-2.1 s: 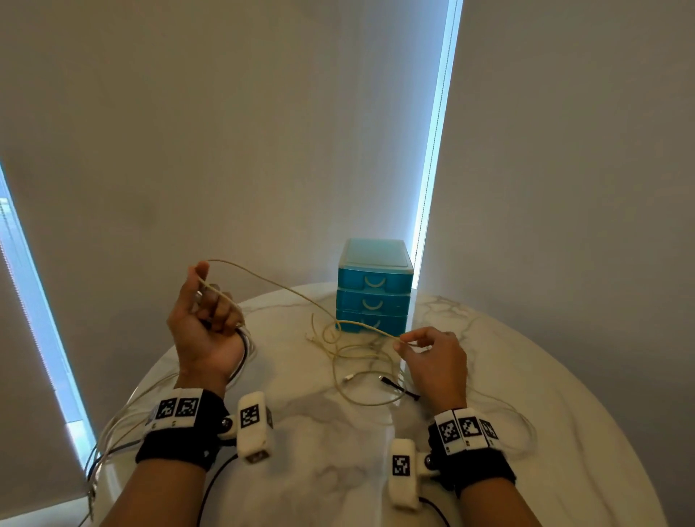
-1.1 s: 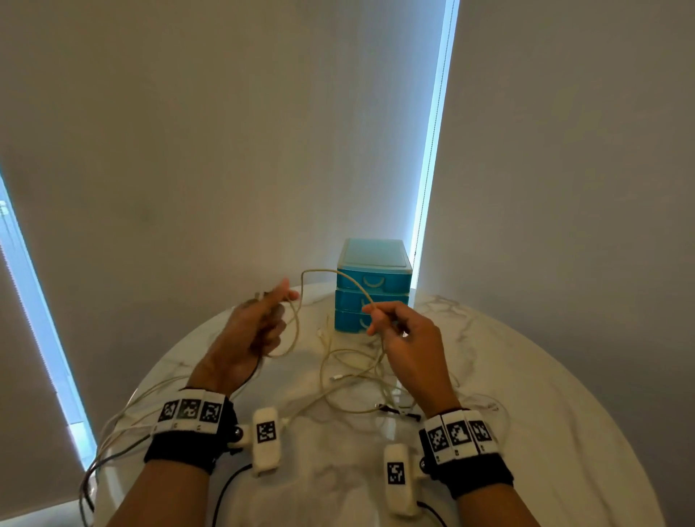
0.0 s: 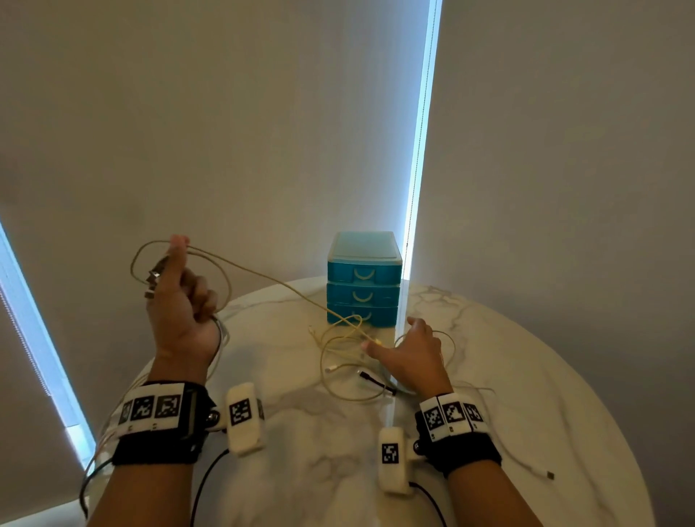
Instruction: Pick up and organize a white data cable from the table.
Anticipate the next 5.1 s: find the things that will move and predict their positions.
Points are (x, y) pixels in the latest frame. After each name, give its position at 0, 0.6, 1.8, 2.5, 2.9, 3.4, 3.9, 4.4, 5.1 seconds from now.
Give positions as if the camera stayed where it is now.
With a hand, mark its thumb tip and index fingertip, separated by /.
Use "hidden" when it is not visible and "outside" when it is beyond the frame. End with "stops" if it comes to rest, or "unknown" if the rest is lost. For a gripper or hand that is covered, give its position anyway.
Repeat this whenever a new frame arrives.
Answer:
bundle of data cables: (220, 339) (142, 220) (142, 405) (164, 394) (153, 388) (145, 392) (128, 398) (136, 406) (239, 263)
off-white data cable: (266, 277) (222, 249) hidden hidden hidden hidden hidden hidden hidden
white data cable: (350, 399) (350, 399) (350, 399) (342, 385) (353, 350) (338, 365) (366, 344) (348, 295) (301, 232)
left hand: (181, 244)/(192, 249) (186, 207)/(181, 220) (307, 293)/(305, 308) (329, 352)/(313, 338) (327, 315)/(309, 323) (332, 311)/(327, 310) (327, 287)/(326, 288) (307, 237)/(326, 277) (193, 143)/(229, 184)
right hand: (364, 342)/(408, 318) (365, 297)/(361, 295) (379, 313)/(383, 304) (363, 340)/(369, 330) (357, 332)/(355, 329) (364, 327)/(347, 318) (369, 297)/(333, 315) (356, 306)/(334, 316) (361, 310)/(358, 332)

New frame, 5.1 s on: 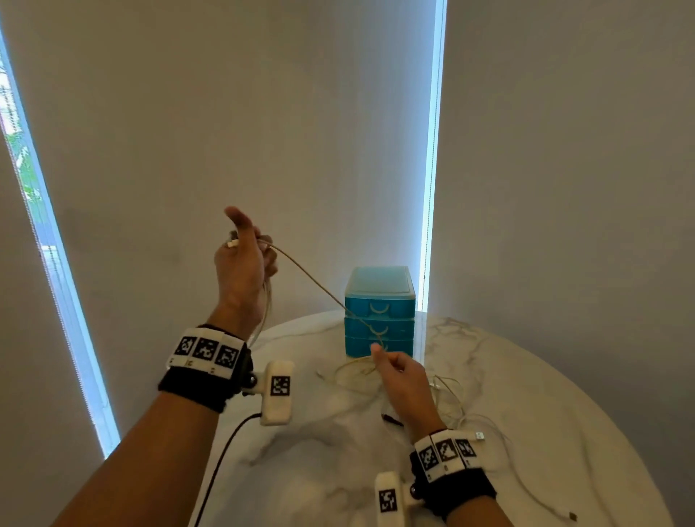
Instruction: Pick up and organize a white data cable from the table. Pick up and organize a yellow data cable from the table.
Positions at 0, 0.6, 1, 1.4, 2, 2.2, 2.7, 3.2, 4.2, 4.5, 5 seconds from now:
bundle of data cables: (265, 304) (191, 418) (316, 271) (220, 213) (187, 429) (192, 427) (235, 230) (271, 283) (58, 448) (200, 271) (191, 437)
white data cable: (315, 281) (346, 393) (359, 298) (308, 266) (362, 360) (365, 361) (307, 275) (323, 311) hidden hidden hidden
yellow data cable: (347, 378) (347, 378) (347, 378) (347, 378) (347, 378) (347, 378) (347, 378) (347, 378) (317, 438) (352, 426) (356, 382)
left hand: (231, 207)/(258, 237) (396, 332)/(381, 341) (350, 259)/(344, 278) (241, 184)/(253, 203) (372, 318)/(354, 346) (379, 334)/(362, 346) (274, 215)/(268, 227) (305, 272)/(290, 294) (38, 172)/(85, 241) (218, 235)/(226, 287) (298, 299)/(316, 333)
right hand: (376, 345)/(373, 366) (396, 330)/(381, 340) (364, 343)/(370, 341) (375, 366)/(376, 369) (374, 348)/(372, 347) (368, 353)/(367, 352) (382, 372)/(388, 368) (420, 331)/(413, 335) (330, 337)/(319, 337) (376, 376)/(374, 371) (380, 361)/(379, 357)

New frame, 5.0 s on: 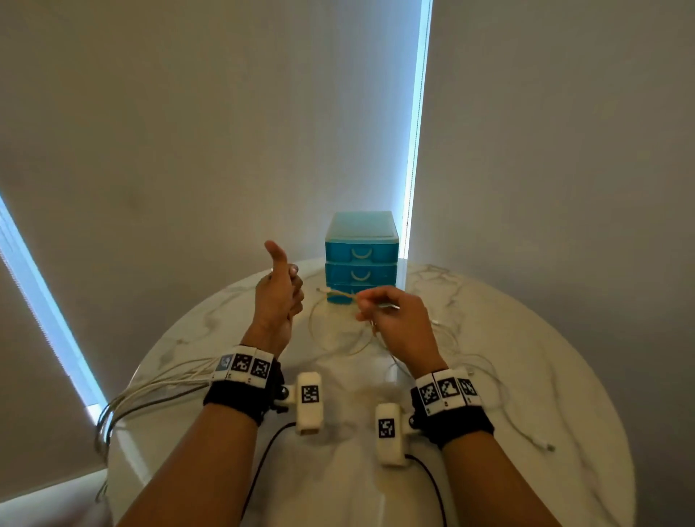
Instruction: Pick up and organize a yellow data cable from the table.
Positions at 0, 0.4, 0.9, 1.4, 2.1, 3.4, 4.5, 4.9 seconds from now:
bundle of data cables: (163, 382) (169, 389) (161, 395) (152, 397) (208, 273) (139, 386) (243, 235) (138, 235)
yellow data cable: (337, 321) (333, 343) (319, 322) (302, 314) (315, 228) (351, 262) (265, 276) hidden
left hand: (273, 240)/(294, 276) (288, 264)/(303, 296) (288, 266)/(303, 290) (231, 261)/(254, 282) (147, 171)/(184, 203) (300, 227)/(299, 240) (281, 245)/(276, 256) (171, 232)/(119, 250)
right hand: (362, 303)/(361, 299) (342, 314)/(341, 312) (338, 320)/(337, 316) (339, 386)/(338, 356) (392, 304)/(389, 300) (406, 290)/(402, 283) (385, 307)/(381, 307) (396, 300)/(392, 299)

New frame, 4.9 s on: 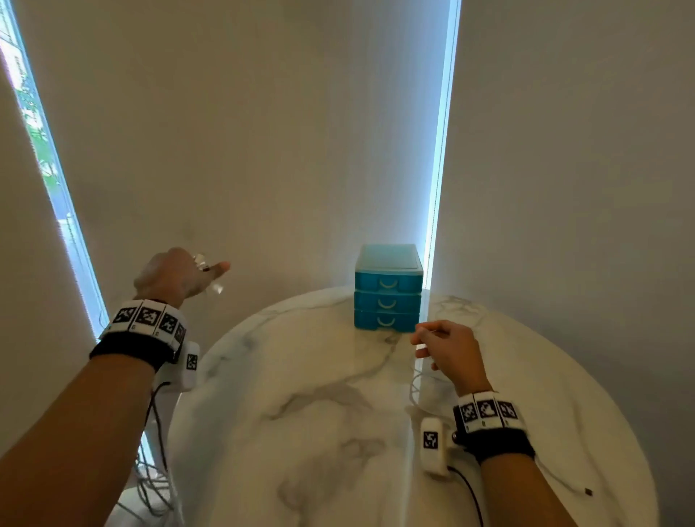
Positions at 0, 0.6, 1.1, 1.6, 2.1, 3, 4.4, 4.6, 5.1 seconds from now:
bundle of data cables: (202, 264) (312, 275) (331, 279) (307, 265) (312, 273) (208, 388) (285, 247) (349, 293) (290, 245)
white data cable: (418, 391) (410, 396) (380, 306) (349, 335) (367, 351) (391, 345) (411, 362) (386, 360) (358, 276)
left hand: (229, 262)/(185, 276) (339, 280)/(311, 295) (360, 278)/(356, 289) (332, 257)/(329, 271) (335, 265)/(330, 280) (362, 279)/(343, 296) (324, 228)/(315, 254) (389, 294)/(370, 312) (326, 241)/(326, 251)
right hand: (423, 329)/(420, 328) (383, 380)/(392, 383) (393, 272)/(387, 276) (431, 366)/(439, 355) (441, 336)/(441, 337) (390, 327)/(391, 317) (421, 318)/(405, 321) (404, 319)/(391, 319) (387, 327)/(385, 329)

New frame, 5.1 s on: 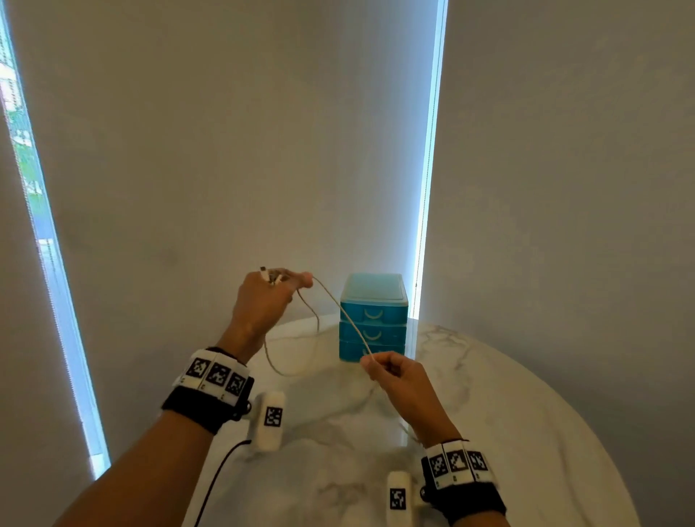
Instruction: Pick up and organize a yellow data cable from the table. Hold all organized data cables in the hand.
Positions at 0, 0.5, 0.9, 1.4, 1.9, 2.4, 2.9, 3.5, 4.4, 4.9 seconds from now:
bundle of data cables: (270, 276) (169, 340) (165, 331) (186, 285) (289, 358) (352, 374) (369, 381) (370, 366) stops
white data cable: (339, 308) (271, 273) (261, 292) hidden hidden hidden hidden hidden hidden hidden
left hand: (308, 272)/(308, 282) (163, 223)/(171, 230) (215, 252)/(218, 266) (218, 281)/(183, 303) (361, 310)/(347, 334) (406, 318)/(392, 338) (377, 298)/(390, 320) (362, 314)/(378, 313) (369, 301)/(384, 337) (384, 329)/(388, 330)
right hand: (368, 360)/(366, 362) (395, 350)/(385, 374) (296, 348)/(297, 346) (327, 358)/(311, 353) (304, 384)/(302, 365) (336, 381)/(331, 382) (376, 354)/(355, 362) stops

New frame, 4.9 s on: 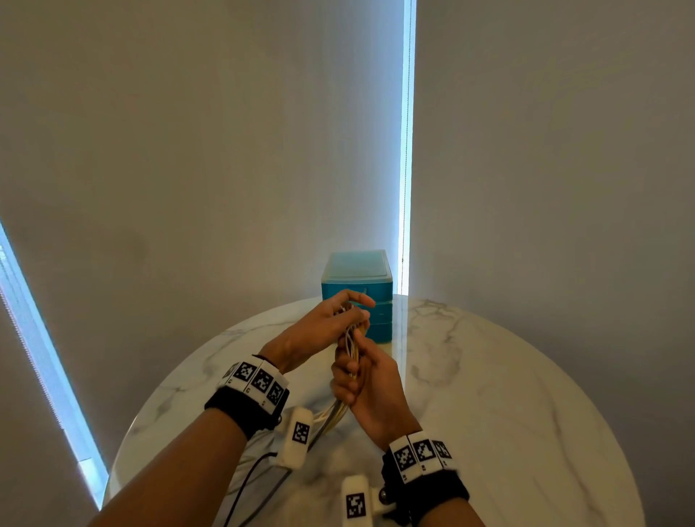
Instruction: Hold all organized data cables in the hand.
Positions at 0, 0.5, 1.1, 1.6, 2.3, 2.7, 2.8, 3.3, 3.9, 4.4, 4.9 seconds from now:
bundle of data cables: (351, 353) (350, 355) (342, 364) (333, 359) (316, 362) (291, 397) (295, 396) (268, 415) (273, 346) (304, 331) (240, 258)
left hand: (365, 308)/(370, 309) (366, 303)/(358, 322) (362, 319)/(348, 328) (362, 315)/(346, 322) (335, 285)/(322, 298) (336, 315)/(327, 305) (321, 335)/(322, 317) (317, 350)/(304, 346) (285, 288)/(310, 331) (287, 332)/(292, 362) (149, 257)/(175, 253)
right hand: (356, 331)/(337, 347) (349, 339)/(336, 350) (336, 345)/(327, 354) (338, 342)/(324, 351) (356, 311)/(327, 356) (324, 317)/(316, 313) (306, 320)/(312, 313) (316, 301)/(303, 315) (304, 290)/(316, 308) (359, 287)/(363, 300) (317, 272)/(313, 302)

